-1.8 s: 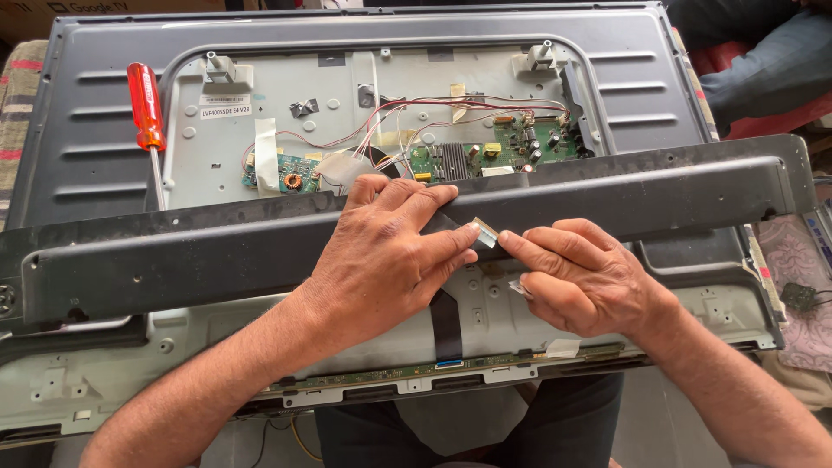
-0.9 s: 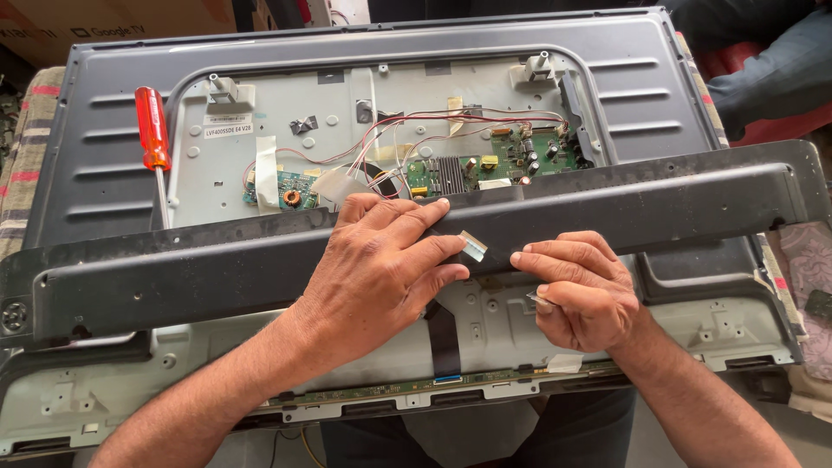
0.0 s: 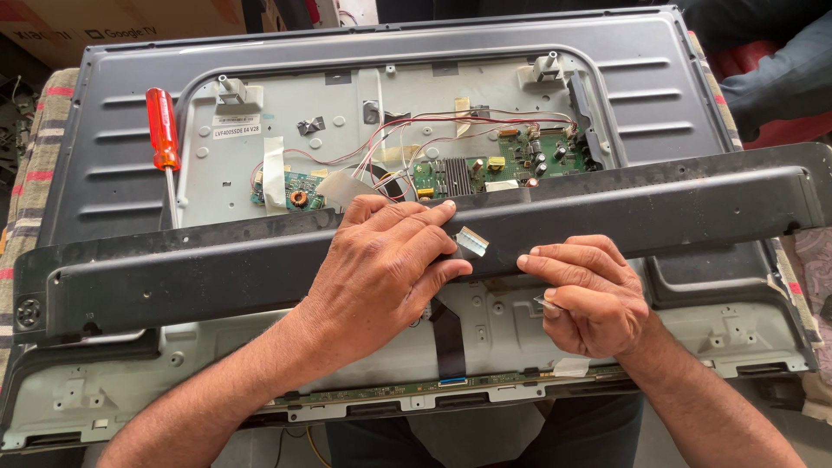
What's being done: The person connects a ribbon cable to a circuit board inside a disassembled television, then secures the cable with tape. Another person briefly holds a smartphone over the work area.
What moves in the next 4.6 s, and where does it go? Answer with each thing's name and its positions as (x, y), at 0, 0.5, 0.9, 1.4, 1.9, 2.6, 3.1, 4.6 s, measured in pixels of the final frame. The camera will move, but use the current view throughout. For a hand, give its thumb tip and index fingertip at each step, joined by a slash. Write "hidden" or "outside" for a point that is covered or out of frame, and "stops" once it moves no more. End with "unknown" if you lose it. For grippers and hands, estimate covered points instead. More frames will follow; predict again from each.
long black plastic TV speaker cover: (426, 244) (427, 243) (426, 246) (417, 246) (418, 247) (409, 248) (401, 249) (402, 248)
steel razor blade: (546, 304) (551, 300) (553, 303) (545, 306) (544, 309) (552, 297) hidden (643, 150)
left hand: (465, 273)/(442, 256) (468, 266)/(447, 251) (471, 268)/(449, 252) (471, 270)/(451, 251) (472, 272)/(451, 254) (467, 266)/(447, 252) (467, 261)/(444, 248) (480, 264)/(465, 220)
right hand: (536, 301)/(558, 289) (539, 293)/(561, 285) (542, 293)/(565, 285) (535, 300)/(558, 291) (533, 302)/(558, 292) (546, 282)/(565, 278) (639, 136)/(653, 126) (522, 239)/(522, 220)

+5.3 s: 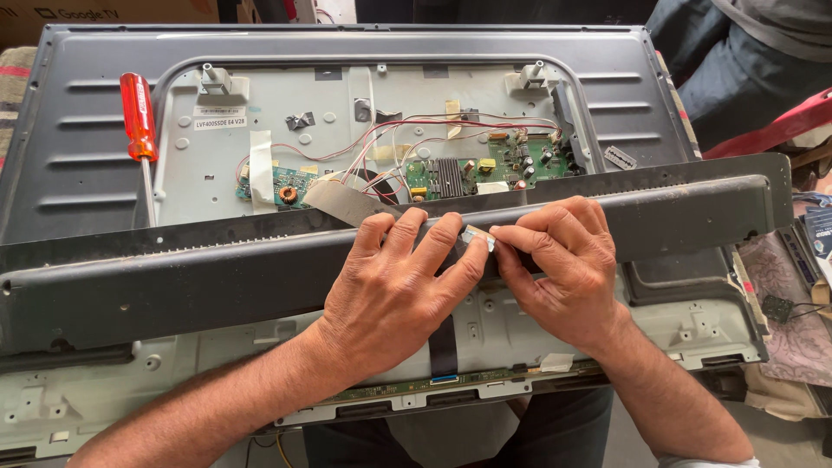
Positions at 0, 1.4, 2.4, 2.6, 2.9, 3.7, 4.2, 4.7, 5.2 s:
left hand: (448, 274)/(476, 234) (469, 269)/(458, 233) (461, 263)/(457, 235) (465, 264)/(455, 234) stops
right hand: (497, 242)/(497, 231) (513, 257)/(494, 243) stops

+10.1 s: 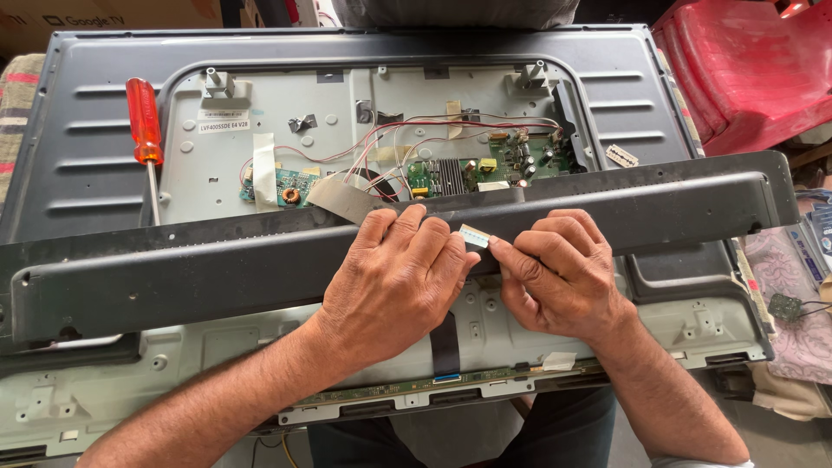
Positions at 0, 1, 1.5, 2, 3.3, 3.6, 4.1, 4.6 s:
long black plastic TV speaker cover: (397, 248) (399, 231) stops
grey flat ribbon cable with blue tip: (348, 202) (341, 177) (341, 174) (340, 176) stops
left hand: (472, 263)/(447, 239) (464, 231)/(442, 215) (460, 227)/(439, 214) (462, 231)/(440, 214) (465, 236)/(446, 220) stops
right hand: (511, 262)/(491, 245) (499, 232)/(484, 217) (495, 229)/(482, 214) (495, 233)/(482, 218) (500, 235)/(486, 224) (503, 238)/(487, 227) (502, 234)/(483, 222) (503, 233)/(484, 221)

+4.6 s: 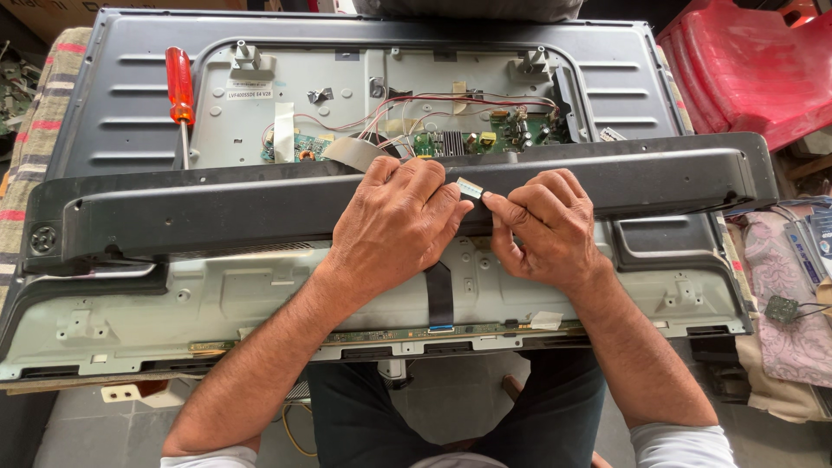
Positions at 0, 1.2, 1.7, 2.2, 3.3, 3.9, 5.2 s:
long black plastic TV speaker cover: (403, 207) (402, 207) (404, 204) (404, 195) (414, 192) stops
grey flat ribbon cable with blue tip: (354, 153) (354, 153) (352, 149) (350, 133) (340, 135) (352, 124) (350, 134)
left hand: (467, 208)/(449, 194) (467, 210)/(449, 194) (464, 201)/(444, 191) (455, 178)/(441, 157) (449, 162)/(429, 151) (467, 158)/(445, 146) (472, 162)/(451, 149)
right hand: (501, 211)/(483, 197) (500, 213)/(482, 199) (499, 208)/(483, 195) (493, 190)/(483, 179) (490, 210)/(482, 191) stops

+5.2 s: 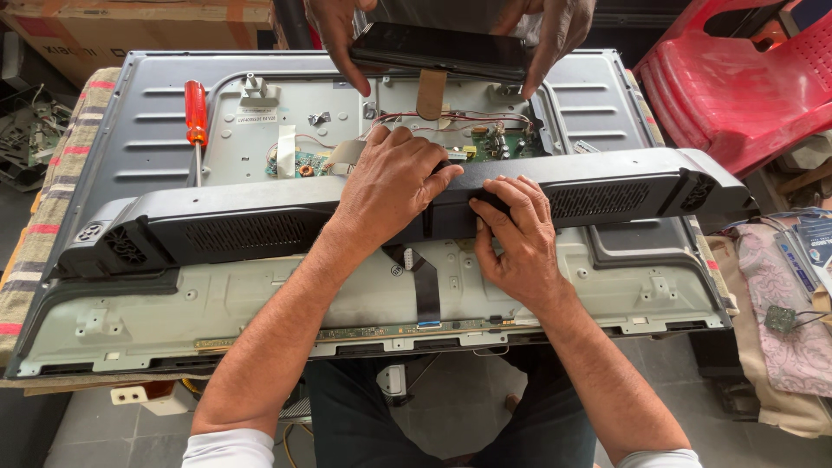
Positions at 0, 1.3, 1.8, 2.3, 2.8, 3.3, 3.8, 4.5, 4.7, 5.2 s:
right hand: (484, 222)/(473, 203) (453, 220)/(470, 165) (453, 221)/(471, 166) (452, 222)/(472, 166) (453, 222)/(472, 166) (453, 222)/(472, 168) (452, 222)/(470, 167) (453, 222)/(468, 168) (453, 221)/(470, 167) (453, 221)/(477, 170)

